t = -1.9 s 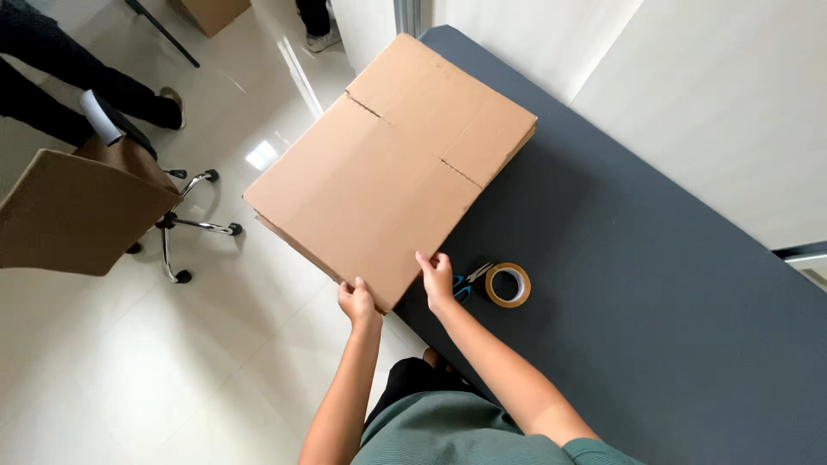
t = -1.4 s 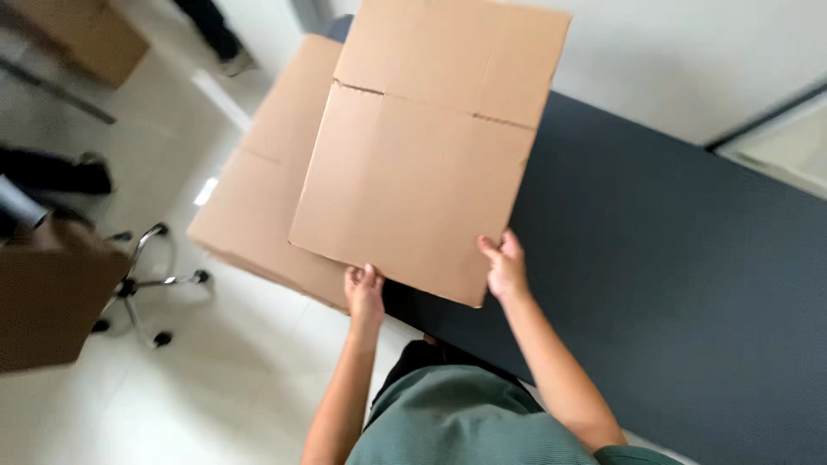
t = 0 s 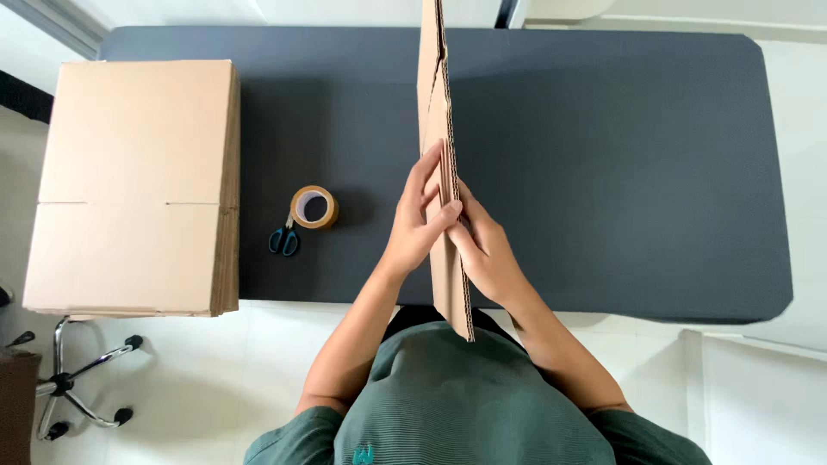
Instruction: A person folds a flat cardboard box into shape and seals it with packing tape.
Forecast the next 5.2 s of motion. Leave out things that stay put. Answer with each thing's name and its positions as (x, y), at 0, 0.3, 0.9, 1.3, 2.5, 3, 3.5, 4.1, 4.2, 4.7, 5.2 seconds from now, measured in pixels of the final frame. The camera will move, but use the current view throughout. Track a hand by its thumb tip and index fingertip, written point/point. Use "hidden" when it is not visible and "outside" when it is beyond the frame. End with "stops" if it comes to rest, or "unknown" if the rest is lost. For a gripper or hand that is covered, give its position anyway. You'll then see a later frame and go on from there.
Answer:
brown cardboard box: (442, 161) (437, 162) (426, 169) (389, 163) (456, 161) (422, 164) (432, 165) (453, 177) (448, 170) (443, 180) (441, 181)
left hand: (462, 201)/(442, 141) (455, 200)/(431, 138) (426, 209)/(418, 216) (405, 215)/(391, 228) (487, 251)/(476, 249) (476, 257)/(468, 253) (274, 231)/(296, 181) (373, 212)/(389, 202) (368, 207)/(385, 199) (386, 218)/(390, 193) (315, 311)/(377, 234)
right hand: (444, 209)/(445, 168) (441, 217)/(450, 162) (475, 227)/(461, 232) (510, 189)/(496, 217) (583, 203)/(554, 189) (577, 213)/(532, 200) (579, 218)/(532, 193) (609, 187)/(586, 146) (621, 182)/(575, 149) (507, 207)/(485, 187) (577, 204)/(508, 203)

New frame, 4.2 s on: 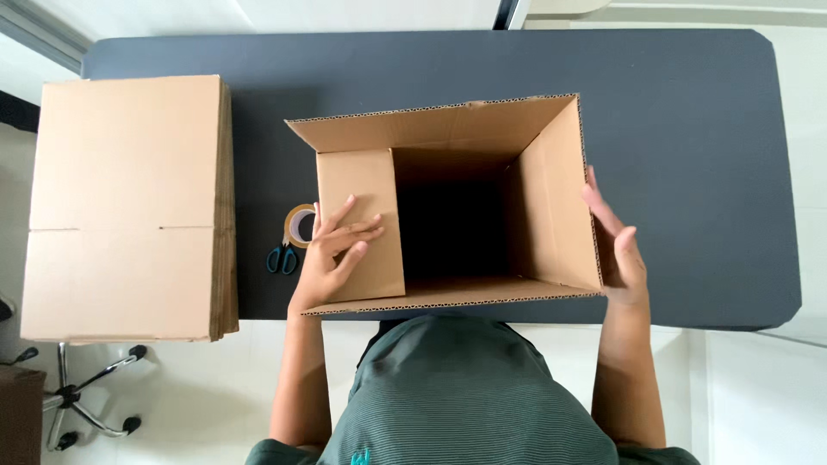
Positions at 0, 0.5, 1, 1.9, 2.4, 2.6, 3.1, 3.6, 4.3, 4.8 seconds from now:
roll of tan packing tape: (302, 225) (302, 225) (302, 225) (302, 225) (302, 225) (302, 225) (302, 225) (302, 225) (314, 227) (294, 199)
left hand: (367, 244)/(384, 233) (386, 250)/(390, 225) (315, 366)/(377, 271) (426, 177)/(389, 131) (419, 218)/(437, 195) (429, 231)/(435, 201) (429, 238)/(433, 202) (404, 225)/(379, 183) (328, 241)/(326, 238) (324, 229)/(305, 227)
right hand: (634, 226)/(584, 188) (512, 242)/(489, 220) (586, 243)/(512, 236) (435, 301)/(432, 231) (426, 289)/(434, 233) (427, 290)/(440, 228) (428, 235)/(456, 180) (424, 239)/(445, 191) stops

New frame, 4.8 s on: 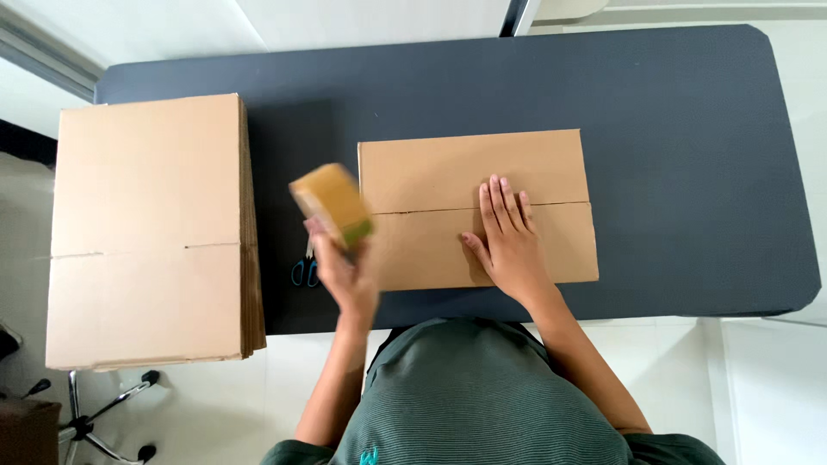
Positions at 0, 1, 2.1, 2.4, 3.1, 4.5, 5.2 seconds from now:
roll of tan packing tape: (332, 207) (467, 215) (479, 186) (475, 191) (471, 208) (477, 216) (490, 226)
left hand: (364, 234)/(346, 233) (500, 259)/(471, 216) (485, 222)/(474, 196) (454, 200)/(462, 183) (455, 208)/(469, 211) (490, 253)/(484, 236) (478, 252)/(490, 240)
right hand: (462, 234)/(480, 188) (488, 242)/(485, 231) (491, 216)/(487, 200) (479, 227)/(478, 213) (471, 248)/(467, 229) (479, 218)/(472, 227) (492, 204)/(493, 218)

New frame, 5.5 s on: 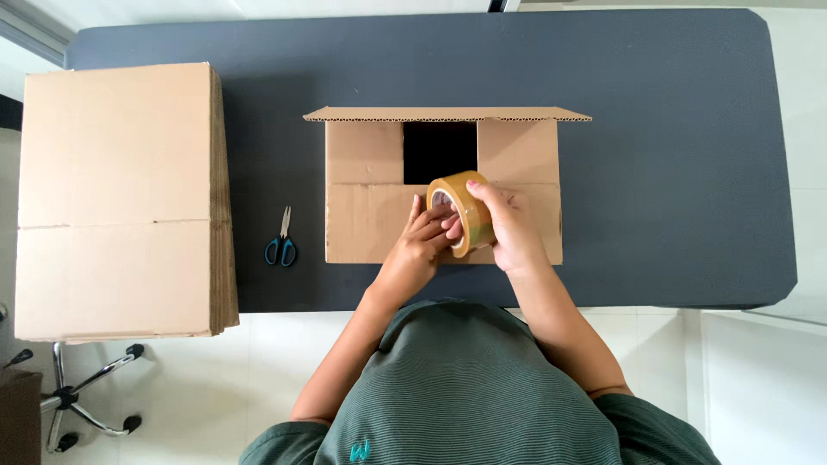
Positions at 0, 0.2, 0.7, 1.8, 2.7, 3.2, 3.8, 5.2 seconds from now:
roll of tan packing tape: (461, 213) (456, 212) (474, 232) (489, 222) (476, 209) (463, 195) (462, 177) (456, 199)
left hand: (455, 239)/(464, 231) (469, 255)/(462, 232) (482, 304)/(477, 268) (490, 291)/(483, 269) (478, 266)/(470, 245) (468, 251)/(457, 237) (473, 224)/(452, 224) (453, 223)/(442, 210)
right hand: (459, 184)/(458, 201) (445, 219)/(441, 228) (479, 269)/(467, 264) (503, 257)/(490, 246) (506, 256)/(481, 232) (506, 216)/(500, 211) (511, 213)/(506, 231) (518, 163)/(483, 136)

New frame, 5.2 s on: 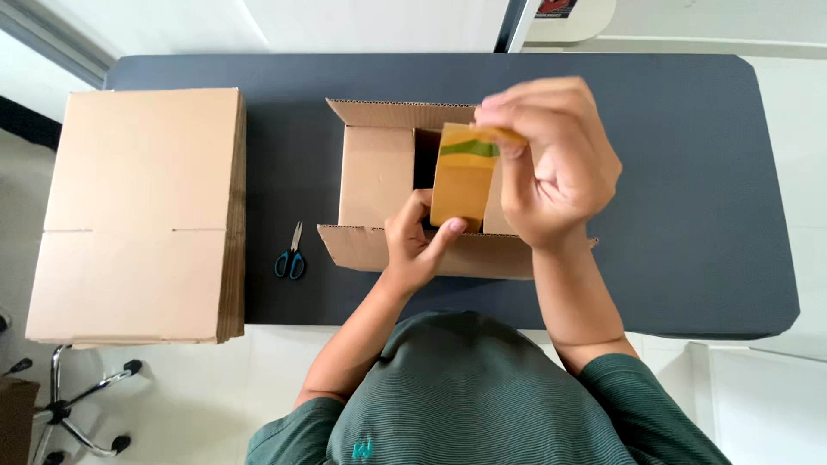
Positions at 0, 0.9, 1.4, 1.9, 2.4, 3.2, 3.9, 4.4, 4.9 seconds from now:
roll of tan packing tape: (461, 187) (400, 191) (391, 195) (403, 184) (428, 180) (459, 211) (444, 213) (452, 222) (451, 223)
blue and black scissors: (292, 254) (298, 244) (259, 190) (471, 130) (499, 150) (619, 100) (569, 187) (521, 182) (516, 177)
left hand: (457, 219)/(448, 209) (302, 262)/(290, 256) (276, 204)/(243, 192) (451, 167)/(401, 123) (449, 171)/(460, 192) (462, 158)/(458, 169) (432, 139)/(421, 161) (448, 146)/(436, 165) (443, 143)/(450, 146)
right hand: (514, 133)/(485, 118) (414, 155)/(409, 152) (414, 148)/(403, 137) (461, 155)/(444, 107) (456, 180)/(440, 160) (593, 108)/(628, 6) (591, 219)/(581, 190) (551, 207)/(599, 200) (543, 200)/(569, 197)

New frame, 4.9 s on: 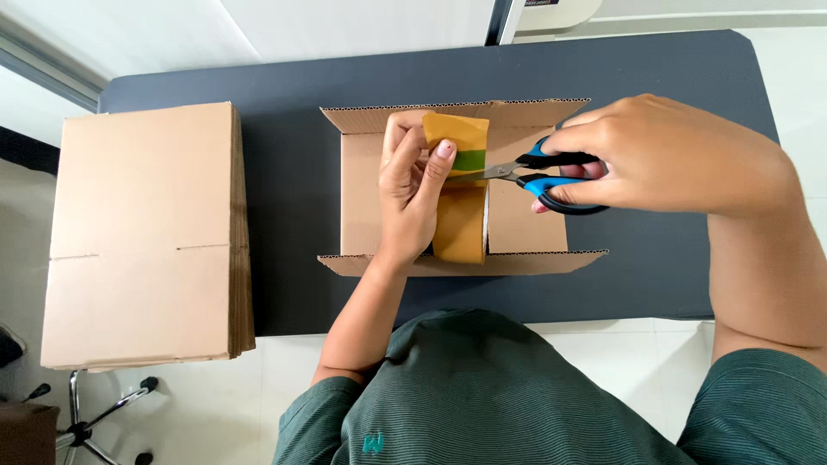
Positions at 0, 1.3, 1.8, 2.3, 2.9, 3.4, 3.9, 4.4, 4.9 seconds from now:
blue and black scissors: (523, 173) (583, 213) (567, 242) (565, 242) (564, 243) (564, 243) (564, 243) hidden hidden
piece of tan tape with green stripe: hidden (442, 124) (367, 183) (252, 249) (453, 318) (571, 279) (582, 280) (582, 280) hidden
left hand: (447, 146)/(454, 147) (414, 129)/(419, 134) (345, 184)/(359, 174) (248, 254)/(253, 256) (450, 322)/(445, 321) (520, 316)/(511, 303) (462, 327)/(470, 325) (369, 269)/(374, 258) (368, 269)/(377, 261)
right hand: (551, 194)/(578, 189) (581, 225)/(582, 232) (557, 257)/(571, 257) (566, 246)/(572, 248) (483, 306)/(485, 302) (566, 279)/(578, 277) (632, 229)/(643, 224) (426, 188)/(436, 191) (369, 159)/(375, 158)

